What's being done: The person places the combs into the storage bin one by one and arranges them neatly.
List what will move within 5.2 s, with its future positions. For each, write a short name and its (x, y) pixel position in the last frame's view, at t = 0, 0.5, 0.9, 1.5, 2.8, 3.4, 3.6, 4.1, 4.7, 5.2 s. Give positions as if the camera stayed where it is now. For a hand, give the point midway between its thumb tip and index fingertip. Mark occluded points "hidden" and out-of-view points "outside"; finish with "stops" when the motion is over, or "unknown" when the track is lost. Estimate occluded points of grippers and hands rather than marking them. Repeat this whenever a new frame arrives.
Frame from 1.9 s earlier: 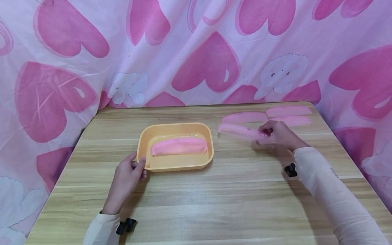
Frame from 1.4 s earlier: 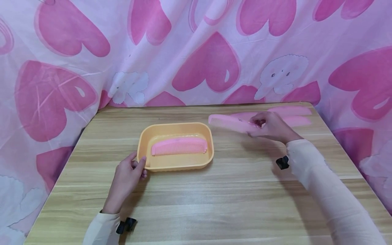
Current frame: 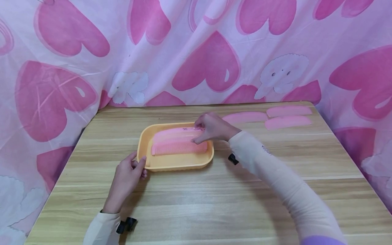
pink comb with printed mark: (179, 135) (178, 140) (179, 143) stops
right hand: (195, 138) (190, 141) (190, 142) (191, 144) (215, 126) (248, 123) (252, 121) (253, 118) (251, 119) (248, 123)

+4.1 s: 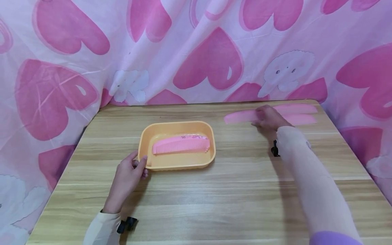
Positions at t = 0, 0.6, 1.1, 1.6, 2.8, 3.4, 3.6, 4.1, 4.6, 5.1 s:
pink plastic comb: (246, 116) (245, 118) (242, 122) (239, 125) (238, 129) (239, 126) (239, 124) (233, 117) (216, 116) (194, 121)
right hand: (256, 117) (254, 118) (251, 122) (250, 127) (249, 135) (250, 131) (250, 128) (247, 123) (232, 121) (211, 124)

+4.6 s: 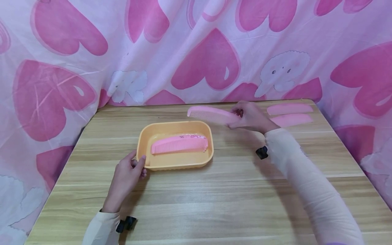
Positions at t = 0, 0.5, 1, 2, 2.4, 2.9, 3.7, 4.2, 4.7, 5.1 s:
pink plastic comb: (214, 115) (192, 121) (179, 129) (178, 141) stops
right hand: (230, 120) (209, 123) (195, 131) (189, 141) (189, 142) (189, 142) (213, 124) (252, 121) (285, 125) (293, 122)

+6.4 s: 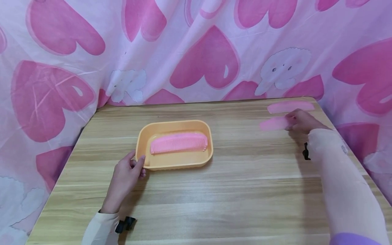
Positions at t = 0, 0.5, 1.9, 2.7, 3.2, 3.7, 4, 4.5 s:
pink plastic comb: (281, 123) (270, 127) (250, 134) (248, 134) (243, 128) (226, 122) (209, 123) (183, 129)
right hand: (289, 124) (277, 128) (261, 136) (260, 138) (256, 131) (239, 126) (224, 126) (196, 132)

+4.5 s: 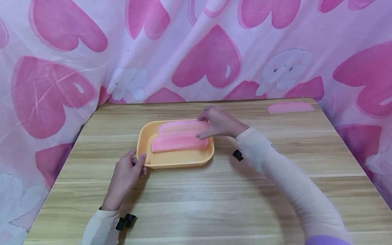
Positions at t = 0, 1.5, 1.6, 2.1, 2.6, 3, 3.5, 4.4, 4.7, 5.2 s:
pink plastic comb: (185, 128) (179, 140) stops
pink plastic comb: (292, 108) (292, 108) (292, 108) (292, 108) (292, 108) (292, 108) (292, 108) (289, 107) (289, 107) (279, 111)
right hand: (198, 131) (188, 140) (188, 140) (200, 130) (237, 122) (268, 118) (288, 113) (289, 111) (286, 117) (280, 114)

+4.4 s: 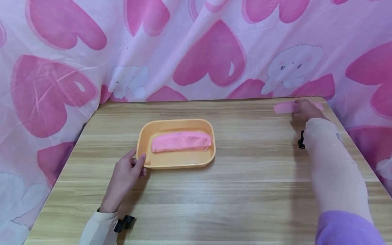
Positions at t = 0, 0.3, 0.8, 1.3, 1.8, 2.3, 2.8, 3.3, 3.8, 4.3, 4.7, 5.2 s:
pink plastic comb: (296, 108) (296, 108) (285, 112) (285, 112) (276, 118) (264, 123) (255, 127) (251, 130) (250, 131) (248, 133) (247, 131) (243, 125)
right hand: (296, 110) (293, 117) (286, 114) (293, 115) (284, 118) (272, 124) (265, 129) (263, 131) (260, 132) (259, 135) (259, 133) (257, 126)

